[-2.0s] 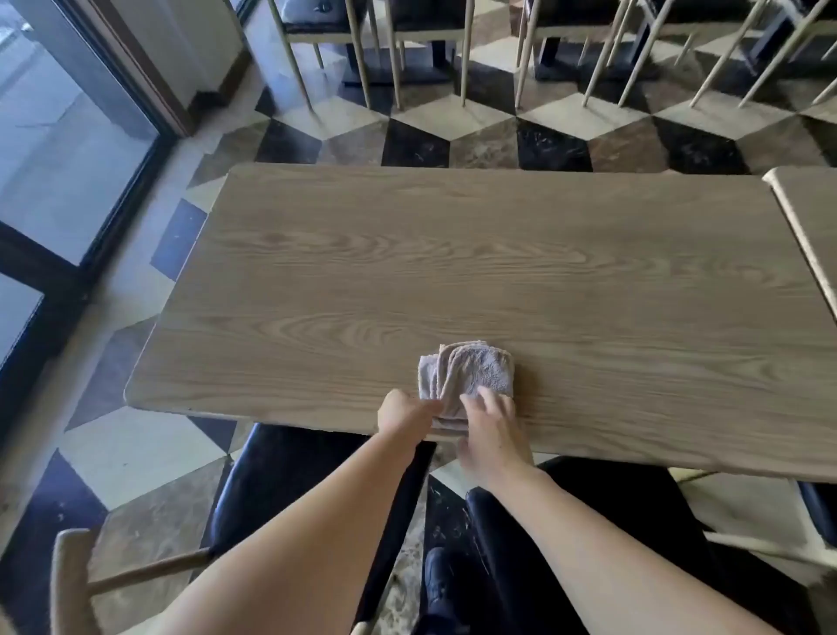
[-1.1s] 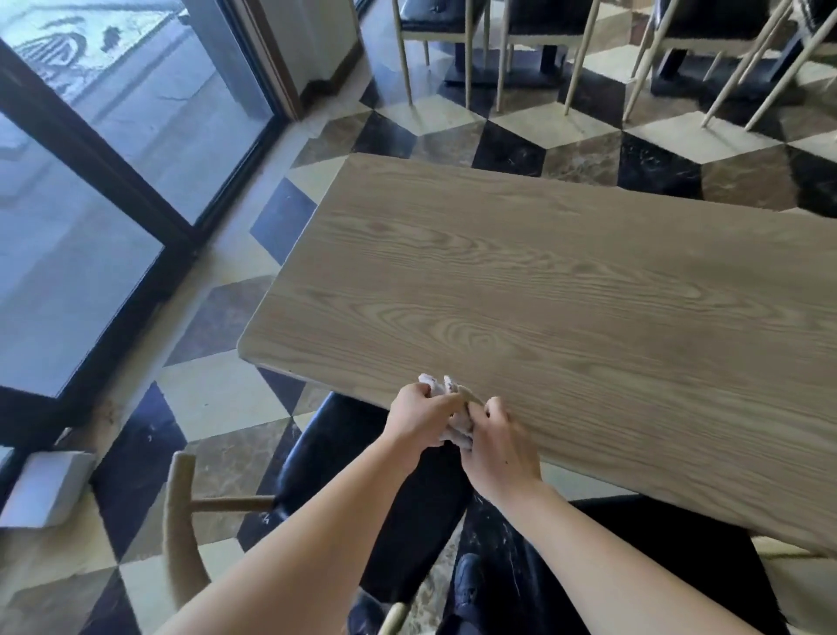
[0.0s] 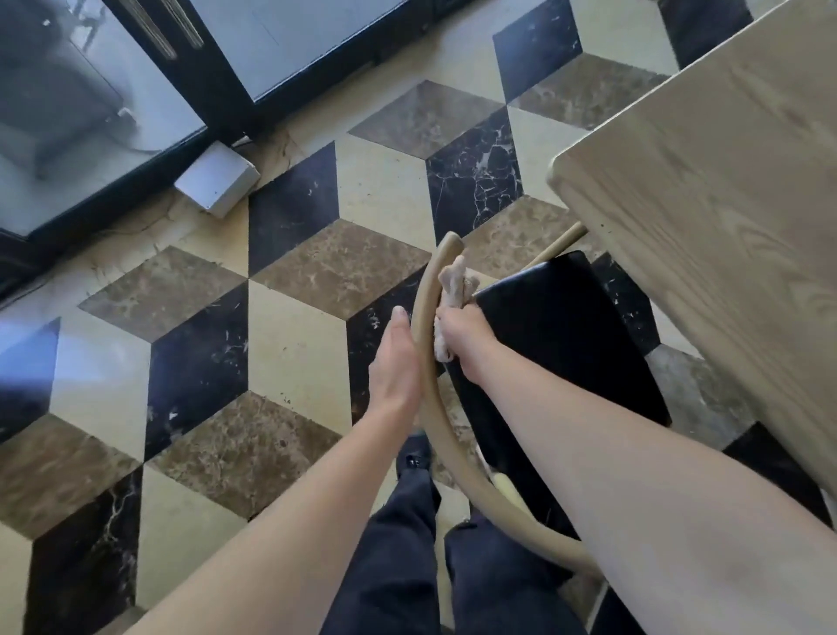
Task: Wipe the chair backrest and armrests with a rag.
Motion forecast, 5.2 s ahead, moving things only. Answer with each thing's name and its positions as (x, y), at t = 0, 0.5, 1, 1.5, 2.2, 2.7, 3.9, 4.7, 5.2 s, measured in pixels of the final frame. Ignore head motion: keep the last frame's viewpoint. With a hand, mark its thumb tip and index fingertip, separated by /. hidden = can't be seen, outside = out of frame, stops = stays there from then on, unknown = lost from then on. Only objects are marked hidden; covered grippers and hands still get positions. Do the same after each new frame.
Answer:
light gray rag: (451, 301) (531, 525) (488, 486) (440, 246) (456, 485) (589, 582) (441, 316) (435, 315) (447, 315)
left hand: (399, 308)/(407, 307) (473, 447)/(450, 409) (401, 409)/(414, 402) (351, 323)/(381, 324) (352, 386)/(373, 374) (429, 417)/(452, 417) (484, 254)/(489, 239) (479, 262)/(483, 247) (478, 261)/(482, 245)
right hand: (443, 309)/(442, 305) (565, 569)/(528, 515) (483, 520)/(488, 465) (429, 271)/(456, 229) (492, 544)/(474, 527) (620, 613)/(570, 603) (426, 318)/(434, 286) (427, 305)/(429, 304) (438, 326)/(439, 302)

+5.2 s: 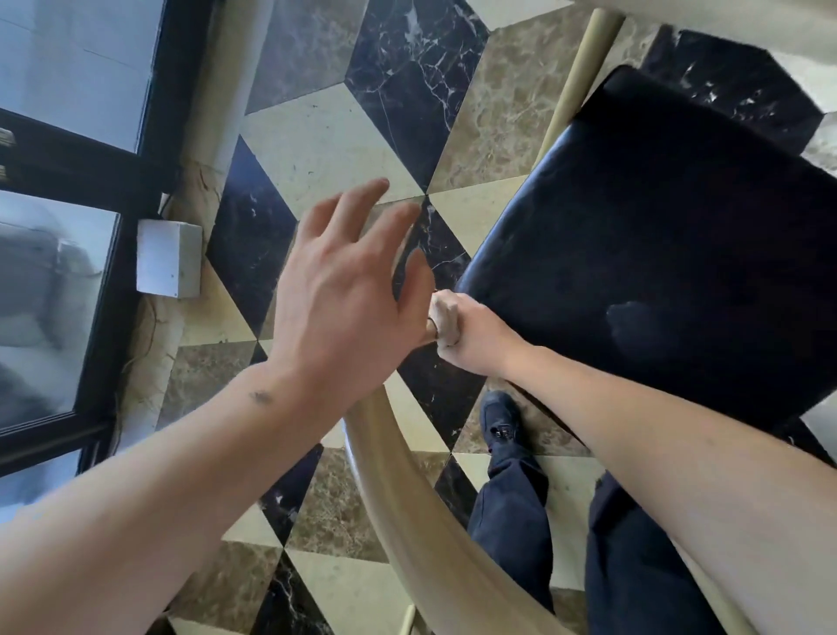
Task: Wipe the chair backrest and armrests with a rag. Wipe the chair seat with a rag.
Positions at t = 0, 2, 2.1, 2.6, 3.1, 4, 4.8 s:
light gray rag: (443, 321) outside outside (746, 113) (664, 125) (503, 359) (787, 187)
left hand: (412, 249)/(407, 206) outside/(724, 559) (704, 585)/(682, 491) (551, 134)/(584, 100) (543, 121)/(598, 96) (600, 128)/(594, 144) (576, 211)/(619, 171)
right hand: (441, 341)/(417, 314) (772, 587)/(792, 630) (805, 500)/outside (710, 138)/(707, 128) (624, 154)/(647, 106) (520, 370)/(495, 356) (732, 225)/(795, 165)

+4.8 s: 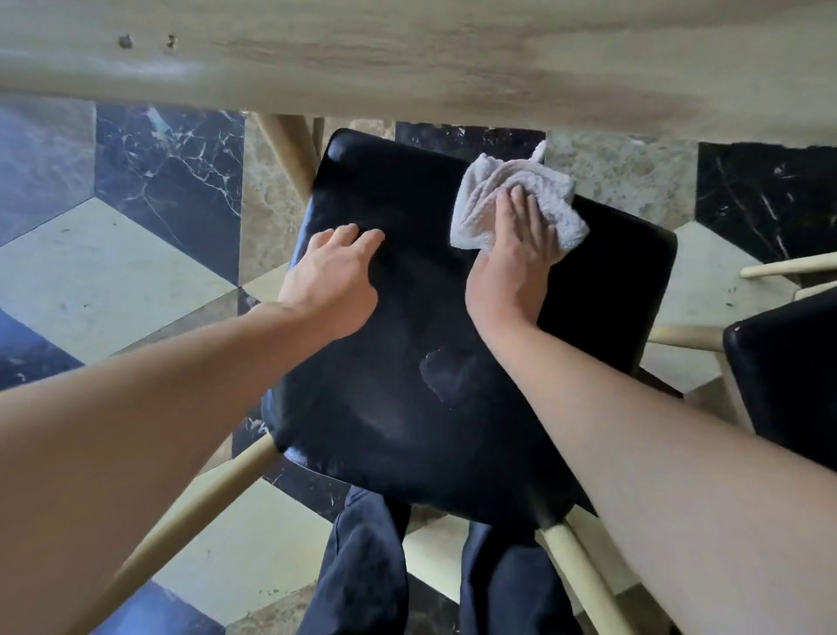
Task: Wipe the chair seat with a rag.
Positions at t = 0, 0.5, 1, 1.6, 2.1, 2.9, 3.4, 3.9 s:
light gray rag: (515, 206) (453, 490) (627, 216) (547, 496) (642, 269) (610, 271) (369, 458) (559, 233)
left hand: (345, 283)/(374, 230) (375, 321)/(413, 262) (392, 321)/(413, 271) (497, 377)/(531, 320) (490, 370)/(516, 327) (303, 236)/(335, 228) (292, 262)/(322, 239) (351, 348)/(371, 281)
right hand: (492, 250)/(511, 185) (482, 507)/(445, 502) (663, 258)/(640, 186) (589, 517)/(552, 519) (654, 320)/(634, 264) (562, 297)/(601, 250) (394, 489)/(355, 474) (529, 287)/(540, 224)

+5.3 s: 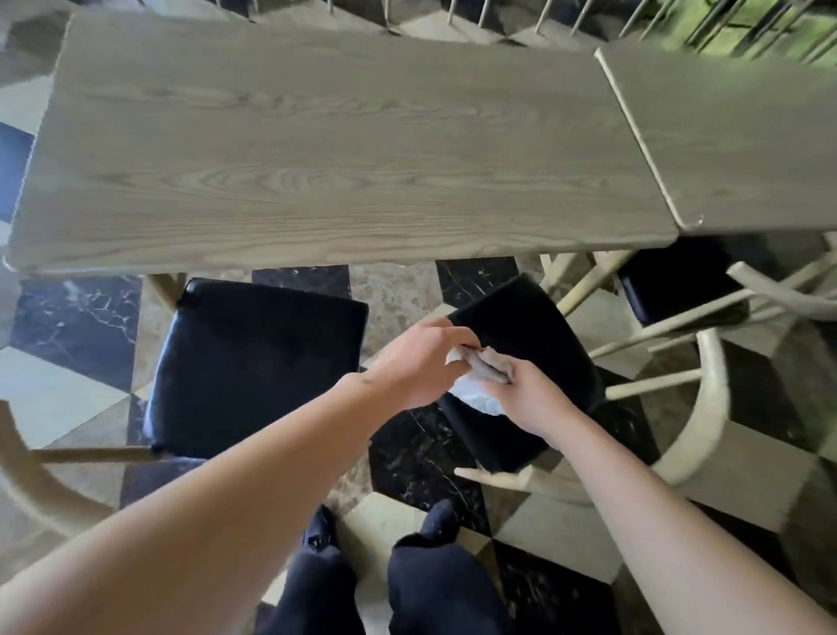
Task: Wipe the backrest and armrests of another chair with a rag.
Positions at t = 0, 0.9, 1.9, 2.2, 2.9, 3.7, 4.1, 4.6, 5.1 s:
light gray rag: (480, 376) (588, 464) (707, 405) (717, 338) (601, 487) (653, 505) (720, 434) (744, 342) (733, 348)
left hand: (468, 356)/(481, 340) (550, 494)/(527, 474) (616, 485)/(581, 490) (619, 483)/(581, 487) (611, 516)/(620, 491) (644, 555)/(651, 545) (687, 492)/(646, 489) (700, 497)/(668, 500) (685, 481)/(655, 490)
right hand: (476, 372)/(466, 355) (592, 472)/(586, 475) (730, 389)/(698, 411) (740, 331)/(727, 356) (601, 494)/(591, 499) (698, 505)/(688, 500) (756, 432)/(745, 449) (767, 340)/(756, 360) (745, 349)/(719, 363)

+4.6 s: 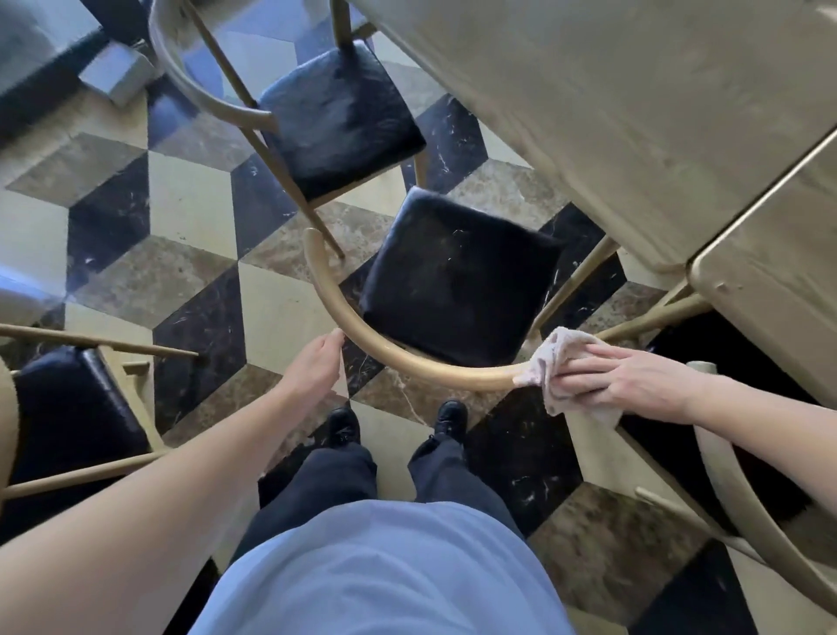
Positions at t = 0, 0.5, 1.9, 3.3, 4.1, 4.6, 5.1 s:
light gray rag: (569, 372) (544, 352) hidden (433, 301) (517, 386) (499, 387) (505, 371)
left hand: (337, 325)/(343, 338) (344, 307)/(347, 326) (335, 249)/(349, 233) (335, 267)/(355, 242) (431, 318)/(427, 320) (407, 305)/(403, 311) (366, 305)/(344, 321)
right hand: (595, 398)/(557, 395) (548, 359)/(521, 352) (335, 296)/(324, 280) (428, 308)/(426, 302) (499, 393)/(511, 395) (487, 388)/(494, 391) (496, 375)/(499, 375)

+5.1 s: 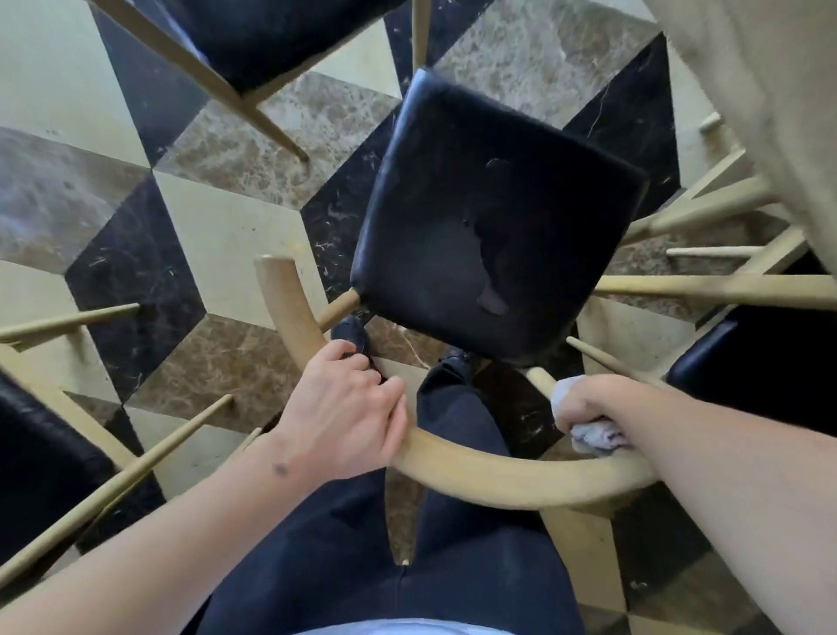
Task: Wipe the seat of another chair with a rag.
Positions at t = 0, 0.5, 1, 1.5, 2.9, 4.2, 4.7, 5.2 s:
light gray rag: (586, 419) (506, 227) (529, 86) (417, 167) (611, 229) (481, 161) (557, 259) (414, 234)
left hand: (402, 390)/(366, 414) (406, 423)/(384, 421) (398, 224)/(417, 203) (353, 156)/(368, 150) (420, 172)/(450, 120) (403, 160)/(441, 112) (407, 165)/(431, 148) (409, 183)/(438, 145)
right hand: (573, 423)/(578, 425) (519, 227)/(498, 215) (532, 83)/(521, 72) (413, 214)/(395, 175) (586, 282)/(618, 235) (512, 188)/(486, 169) (523, 302)/(559, 261) (414, 272)/(405, 237)

